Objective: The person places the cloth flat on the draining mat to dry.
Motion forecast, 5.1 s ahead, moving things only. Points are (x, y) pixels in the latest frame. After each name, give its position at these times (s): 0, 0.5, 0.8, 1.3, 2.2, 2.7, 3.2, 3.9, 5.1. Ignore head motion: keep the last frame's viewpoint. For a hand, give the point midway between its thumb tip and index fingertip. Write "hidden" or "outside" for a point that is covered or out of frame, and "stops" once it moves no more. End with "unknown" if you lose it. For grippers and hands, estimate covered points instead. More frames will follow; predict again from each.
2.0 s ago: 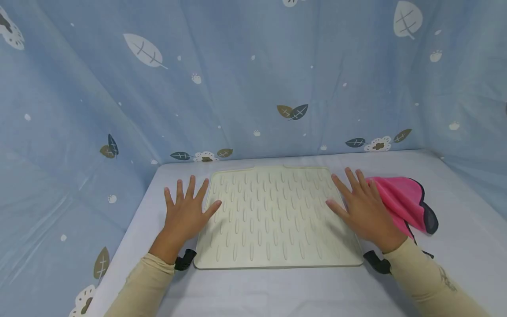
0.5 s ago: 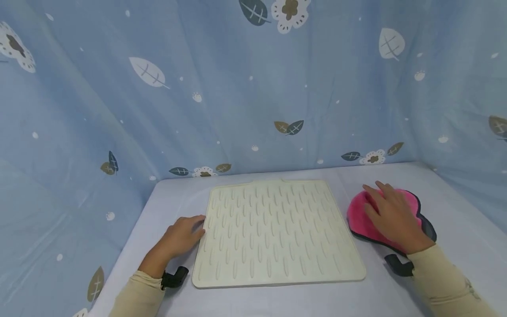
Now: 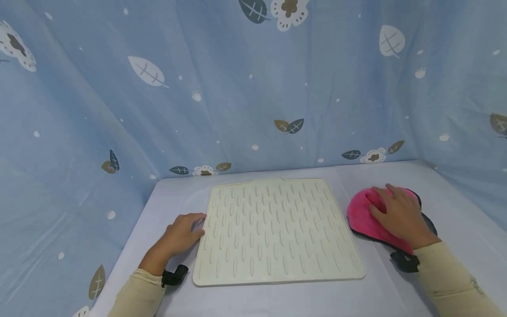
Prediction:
pink cloth with black trim: (387, 215) (383, 215) (381, 215) (381, 215) (379, 216) (378, 216) (376, 216) (372, 215) (354, 211)
right hand: (375, 201) (376, 206) (375, 211) (375, 214) (376, 216) (376, 218) (376, 217) (376, 216) (367, 202)

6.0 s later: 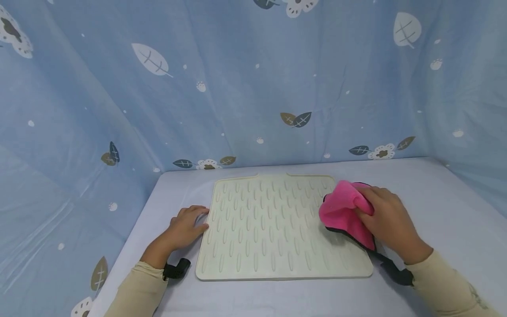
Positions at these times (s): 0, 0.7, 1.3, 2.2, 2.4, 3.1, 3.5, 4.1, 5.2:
pink cloth with black trim: (348, 211) (331, 212) (306, 206) (284, 214) stops
right hand: (357, 203) (339, 201) (313, 193) (285, 207) (282, 213) (286, 218) (300, 227) (305, 239) (309, 240)

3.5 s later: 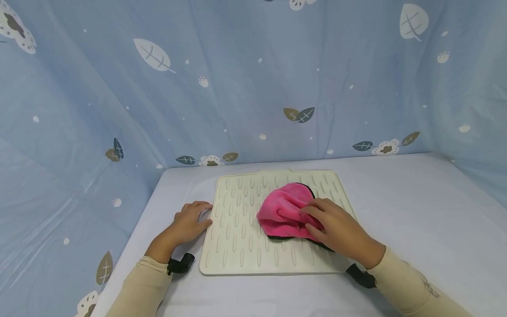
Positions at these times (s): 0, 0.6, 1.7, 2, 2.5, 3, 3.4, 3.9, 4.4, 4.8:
left hand: (209, 215) (209, 214) (210, 213) (221, 219) (259, 232) (276, 231) (276, 233) (270, 230) (259, 220) (254, 214)
right hand: (303, 223) (308, 235) (312, 236) (311, 235) (312, 231) (309, 227) (304, 228) (302, 231) (308, 227) (310, 225)

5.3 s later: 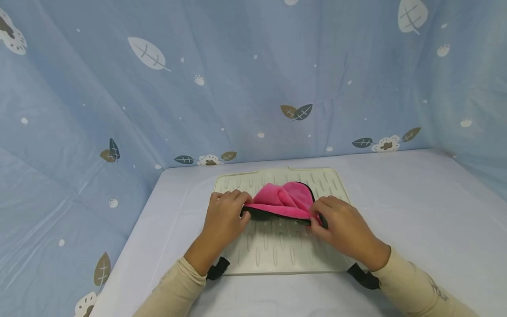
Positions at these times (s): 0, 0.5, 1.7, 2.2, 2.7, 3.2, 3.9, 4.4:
left hand: (245, 207) (244, 204) (242, 202) (239, 194) (241, 210) (236, 217) (225, 197) (218, 187)
right hand: (314, 220) (317, 216) (324, 213) (323, 216) (326, 213) (327, 213) (327, 214) (324, 219)

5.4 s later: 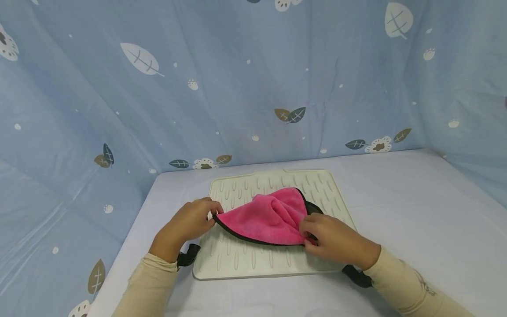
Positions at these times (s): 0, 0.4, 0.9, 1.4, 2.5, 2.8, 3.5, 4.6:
pink cloth with black trim: (269, 218) (268, 223) (269, 224) (269, 224) (265, 229) stops
left hand: (214, 221) (214, 224) (221, 225) (219, 223) (208, 228) (216, 224) (203, 230) (207, 234)
right hand: (307, 244) (304, 254) (304, 257) (306, 255) (307, 257) (307, 257) (306, 257) (318, 223)

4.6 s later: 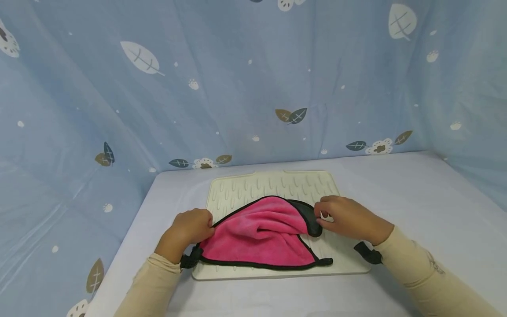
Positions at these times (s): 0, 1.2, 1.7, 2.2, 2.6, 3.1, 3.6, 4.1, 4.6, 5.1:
left hand: (206, 234) (213, 226) (258, 219) (277, 229) (281, 237) (267, 230) (253, 218) (239, 207) (241, 208) (237, 205)
right hand: (318, 225) (314, 211) (303, 221) (293, 237) (291, 244) (291, 245) (294, 236) (305, 222) (305, 218) (311, 209)

